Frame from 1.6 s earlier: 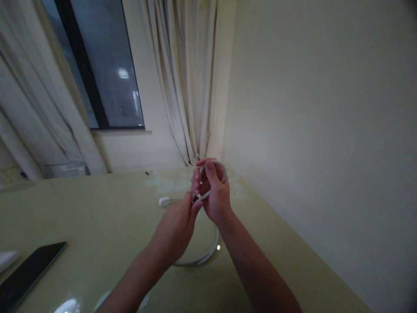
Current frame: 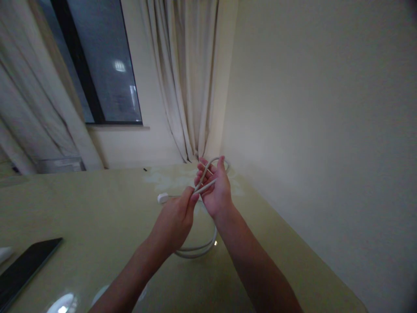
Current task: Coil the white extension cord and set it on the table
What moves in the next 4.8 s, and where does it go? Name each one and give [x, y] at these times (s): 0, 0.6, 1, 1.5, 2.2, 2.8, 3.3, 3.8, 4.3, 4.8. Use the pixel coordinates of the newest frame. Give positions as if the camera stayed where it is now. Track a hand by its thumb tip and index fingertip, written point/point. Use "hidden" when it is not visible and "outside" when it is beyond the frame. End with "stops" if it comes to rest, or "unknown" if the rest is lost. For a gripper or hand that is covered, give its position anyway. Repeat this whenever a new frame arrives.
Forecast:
white extension cord: [198, 193] [177, 217] [190, 213] [172, 217] [170, 228] [176, 177] [162, 189] [173, 178] [164, 172] [171, 209]
left hand: [197, 195]/[197, 204] [197, 209]/[200, 203] [198, 200]/[198, 201] [157, 168]/[159, 182] [142, 170]/[140, 175] [162, 171]/[161, 178] [150, 170]/[150, 170] [167, 174]/[166, 174] [170, 175]/[159, 181] [101, 163]/[109, 175]
right hand: [221, 155]/[203, 160] [162, 202]/[172, 203] [171, 180]/[181, 191] [190, 167]/[188, 172] [203, 179]/[200, 179] [201, 166]/[199, 166] [187, 181]/[186, 181] [202, 161]/[203, 161] [181, 173]/[183, 173] [229, 148]/[228, 156]

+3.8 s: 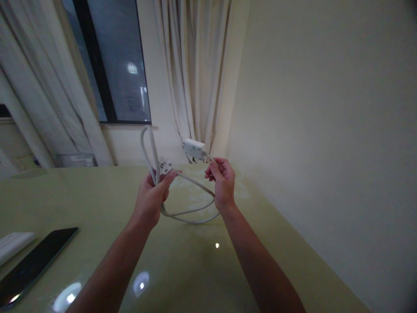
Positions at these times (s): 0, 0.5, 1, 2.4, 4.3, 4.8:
white extension cord: [182, 177] [175, 170] [180, 206] [166, 193] [184, 218] [166, 239]
left hand: [178, 172]/[176, 172] [181, 173]/[169, 179] [117, 159]/[125, 170] [46, 163]/[33, 182] unknown
right hand: [212, 161]/[212, 162] [191, 172]/[193, 172] [238, 150]/[236, 158] [263, 174]/[257, 184] [257, 182]/[252, 191] unknown

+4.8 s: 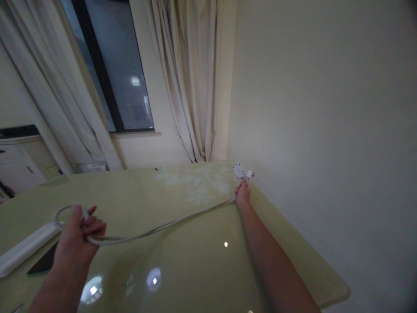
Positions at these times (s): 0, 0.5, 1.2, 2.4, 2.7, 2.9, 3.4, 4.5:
white extension cord: [166, 225] [187, 220] [204, 185] [205, 214] [176, 218] [163, 185] [138, 164] [194, 174]
left hand: [89, 207]/[95, 212] [151, 204]/[148, 210] [198, 195]/[199, 194] unknown

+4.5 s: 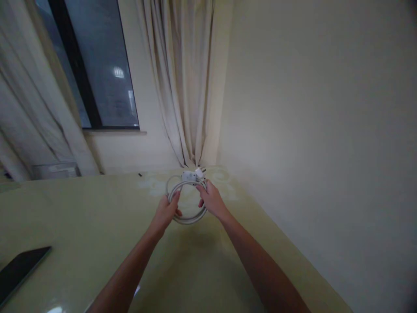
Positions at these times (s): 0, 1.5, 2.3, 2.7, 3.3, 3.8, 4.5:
white extension cord: [188, 186] [221, 193] [222, 195] [222, 195] [224, 191] [181, 190] [171, 227]
left hand: [180, 192]/[179, 201] [184, 243]/[186, 228] [178, 240]/[176, 250] [180, 244]/[172, 258] [182, 231]/[172, 245] [184, 210]/[189, 202] [169, 185]/[169, 193]
right hand: [198, 186]/[200, 189] [216, 206]/[214, 199] [180, 235]/[174, 229] [189, 217]/[187, 207] [207, 183]/[207, 186] [190, 170]/[189, 178] [171, 186]/[176, 190]

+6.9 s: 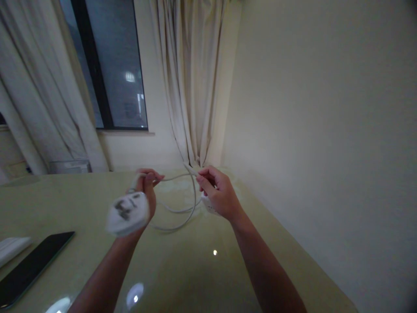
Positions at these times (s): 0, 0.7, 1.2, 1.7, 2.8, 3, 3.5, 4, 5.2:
white extension cord: [173, 204] [176, 204] [176, 205] [175, 207] [184, 208] [183, 207] [193, 215] [189, 233] [158, 177]
left hand: [154, 173]/[156, 176] [155, 174]/[160, 173] [128, 162]/[120, 154] [156, 173]/[159, 165] [196, 194]/[196, 189] [192, 190]/[195, 188] [166, 186]/[175, 191] [190, 195]/[193, 205] [134, 179]/[133, 180]
right hand: [196, 178]/[196, 181] [196, 190]/[193, 190] [236, 158]/[231, 160] [200, 185]/[197, 181] [192, 200]/[189, 165] [178, 223]/[185, 165] [191, 192]/[184, 181] [195, 183]/[182, 184] [238, 150]/[241, 165]

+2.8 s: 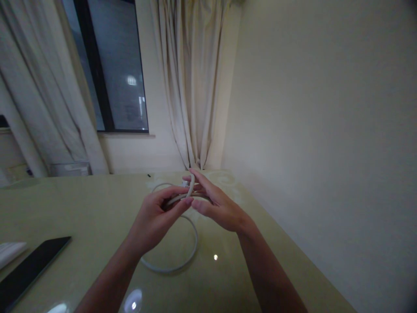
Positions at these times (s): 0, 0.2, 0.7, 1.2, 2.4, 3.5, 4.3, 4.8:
white extension cord: [181, 213] [181, 212] [191, 220] [186, 239] [157, 180] [181, 200] [196, 200] [191, 201]
left hand: [194, 199]/[194, 193] [190, 194]/[193, 192] [164, 190]/[173, 195] [188, 199]/[191, 209] [132, 182]/[131, 183] [184, 190]/[179, 189] [206, 222]/[195, 187] [193, 203]/[196, 184]
right hand: [190, 205]/[187, 168] [175, 229]/[184, 169] [189, 196]/[182, 184] [192, 187]/[180, 188] [238, 153]/[241, 168] [182, 186]/[188, 173] [187, 197]/[188, 175] [178, 201]/[186, 175]

